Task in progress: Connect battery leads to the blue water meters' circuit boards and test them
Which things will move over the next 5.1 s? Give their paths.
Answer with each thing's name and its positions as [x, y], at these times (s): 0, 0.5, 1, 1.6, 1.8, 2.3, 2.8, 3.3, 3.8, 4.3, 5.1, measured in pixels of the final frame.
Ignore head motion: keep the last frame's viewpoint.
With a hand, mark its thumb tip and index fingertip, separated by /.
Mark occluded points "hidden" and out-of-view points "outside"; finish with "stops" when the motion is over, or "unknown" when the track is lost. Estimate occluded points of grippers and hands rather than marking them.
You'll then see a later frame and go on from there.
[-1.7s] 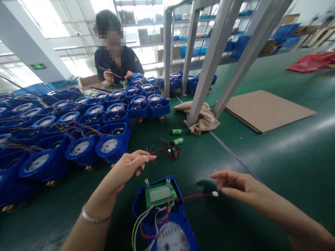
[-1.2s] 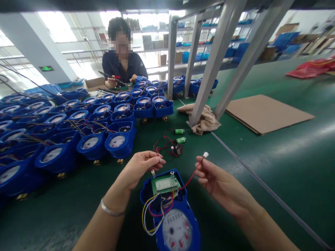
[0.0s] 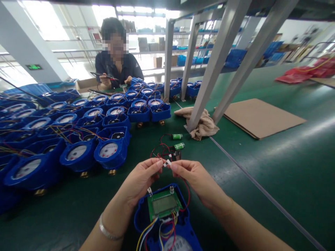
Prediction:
blue water meter with LCD circuit board: [167, 224] [167, 224] [167, 224] [167, 224] [167, 224] [167, 224] [167, 224] [167, 224] [167, 224] [161, 224] [150, 225]
red and black battery leads: [159, 153] [156, 150] [155, 151] [149, 151] [149, 151] [146, 152] [145, 153] [145, 153] [144, 154] [147, 165] [147, 165]
left hand: [164, 161]/[165, 164] [165, 164]/[163, 160] [165, 165]/[163, 161] [168, 164]/[155, 163] [168, 165]/[158, 164] [167, 167]/[165, 164] [168, 164]/[165, 161] [167, 168]/[165, 164] [167, 165]/[164, 160] [146, 207]/[147, 196] [144, 207]/[143, 206]
right hand: [169, 163]/[169, 173] [168, 167]/[173, 180] [167, 172]/[166, 181] [167, 174]/[171, 187] [166, 175]/[172, 187] [168, 172]/[169, 182] [167, 173]/[171, 184] [168, 174]/[173, 185] [168, 172]/[171, 184] [177, 197]/[167, 180] [178, 198]/[173, 193]

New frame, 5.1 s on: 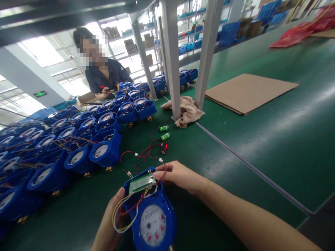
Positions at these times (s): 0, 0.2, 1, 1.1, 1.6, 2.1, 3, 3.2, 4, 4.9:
left hand: [128, 188]/[132, 189] [128, 187]/[133, 189] [128, 187]/[129, 194] [127, 186]/[128, 197] [126, 186]/[135, 190] [127, 187]/[131, 191] [127, 186]/[134, 191] [126, 186]/[134, 190] [123, 186]/[136, 189] [127, 186]/[134, 193]

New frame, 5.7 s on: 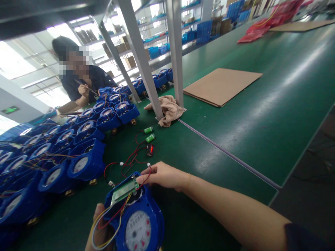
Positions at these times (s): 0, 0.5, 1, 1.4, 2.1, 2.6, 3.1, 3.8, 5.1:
left hand: [105, 198]/[120, 200] [106, 199]/[119, 198] [100, 200]/[121, 195] [101, 199]/[120, 196] [102, 199]/[121, 196] [106, 199]/[120, 198] [107, 200]/[120, 198] [106, 199]/[119, 200] [103, 198]/[121, 192]

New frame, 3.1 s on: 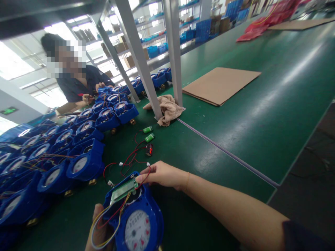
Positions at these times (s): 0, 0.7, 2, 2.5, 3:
blue water meter with LCD circuit board: [133, 212] [133, 212] [133, 210] [131, 207] [125, 205]
left hand: [106, 199]/[119, 198] [105, 199]/[118, 200] [102, 198]/[120, 192] [101, 200]/[121, 192] [96, 201]/[116, 192]
right hand: [134, 182]/[135, 182] [134, 181]/[135, 182] [131, 180]/[132, 182] [129, 180]/[131, 181] [127, 178]/[131, 177]

